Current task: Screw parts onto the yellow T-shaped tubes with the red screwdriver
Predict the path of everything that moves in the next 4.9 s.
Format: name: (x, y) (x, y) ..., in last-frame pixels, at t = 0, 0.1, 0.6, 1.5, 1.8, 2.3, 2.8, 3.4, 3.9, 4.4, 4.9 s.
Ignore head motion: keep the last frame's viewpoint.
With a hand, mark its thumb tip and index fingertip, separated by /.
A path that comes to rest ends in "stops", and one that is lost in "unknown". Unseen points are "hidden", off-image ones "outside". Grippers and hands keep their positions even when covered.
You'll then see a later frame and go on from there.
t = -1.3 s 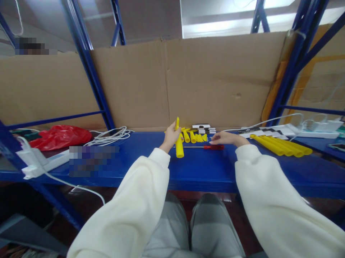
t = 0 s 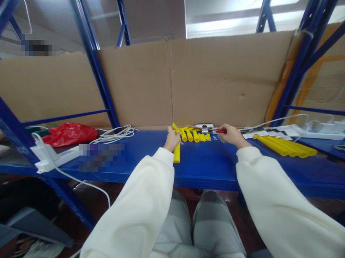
red-handled screwdriver: (217, 130) (217, 131) (214, 132) (214, 133) (214, 133) (213, 132) (213, 134) (213, 135) (212, 136) (213, 138) (212, 139)
left hand: (180, 131)/(176, 128) (180, 132)/(176, 129) (184, 136)/(181, 132) (182, 136)/(179, 133) (183, 136)/(180, 132) (183, 137)/(180, 132) (182, 139)/(180, 135) stops
right hand: (219, 133)/(217, 131) (219, 133)/(217, 131) (216, 134)/(214, 132) (215, 135)/(214, 133) (216, 135)/(214, 133) (218, 134)/(215, 133) (217, 136)/(215, 137) (217, 136)/(215, 137) (213, 138)/(213, 135) (214, 139)/(214, 139) (213, 142)/(214, 142)

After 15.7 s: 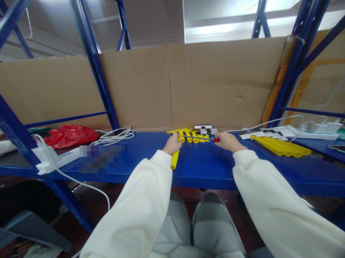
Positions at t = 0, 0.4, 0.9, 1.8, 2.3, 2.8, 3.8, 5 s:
red-handled screwdriver: (213, 139) (213, 140) (213, 140) (213, 141) (214, 141) (208, 147) stops
right hand: (215, 141)/(214, 141) (216, 142)/(215, 142) (215, 143)/(215, 144) (215, 145)/(214, 145) (217, 145)/(216, 144) (207, 146)/(204, 144) (187, 136)/(187, 138) unknown

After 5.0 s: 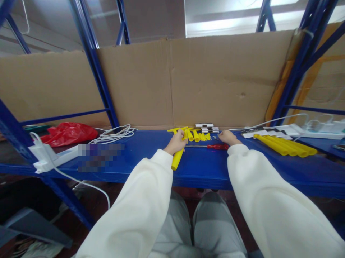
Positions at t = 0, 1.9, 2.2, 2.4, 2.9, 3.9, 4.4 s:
yellow T-shaped tube: (179, 152) (182, 137) (178, 140) (177, 141) stops
thin gray metal blade: hidden hidden hidden hidden (200, 137) (223, 134) (222, 135)
left hand: (186, 140)/(186, 135) (192, 134)/(201, 131) (188, 135)/(195, 130) (188, 136)/(195, 132) (191, 140)/(198, 138) (189, 139)/(195, 136) (189, 139)/(195, 136)

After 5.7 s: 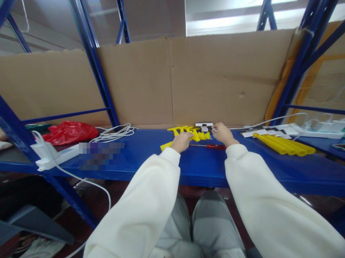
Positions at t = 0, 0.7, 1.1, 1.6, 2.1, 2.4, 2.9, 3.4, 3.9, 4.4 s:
yellow T-shaped tube: (179, 141) (181, 141) (182, 141) (181, 141) (181, 141) (181, 141) (190, 135) (202, 128) (171, 131) (171, 133)
small yellow plastic plate: hidden (198, 138) (199, 136) (209, 131) (208, 135) (207, 136) hidden hidden hidden hidden
left hand: (189, 139)/(195, 136) (190, 141)/(195, 139) (191, 140)/(198, 139) (191, 139)/(197, 138) (191, 138)/(196, 137) (190, 138)/(196, 137) (190, 137)/(196, 131) (193, 136)/(192, 130) (172, 132)/(171, 134) (174, 138)/(173, 137)
right hand: (213, 130)/(211, 129) (201, 139)/(191, 132) (201, 136)/(193, 134) (210, 129)/(209, 127) (205, 130)/(205, 132) (205, 130)/(204, 130) (197, 130)/(199, 135) (219, 114)/(219, 121) (211, 122)/(213, 122) (211, 123)/(211, 123)

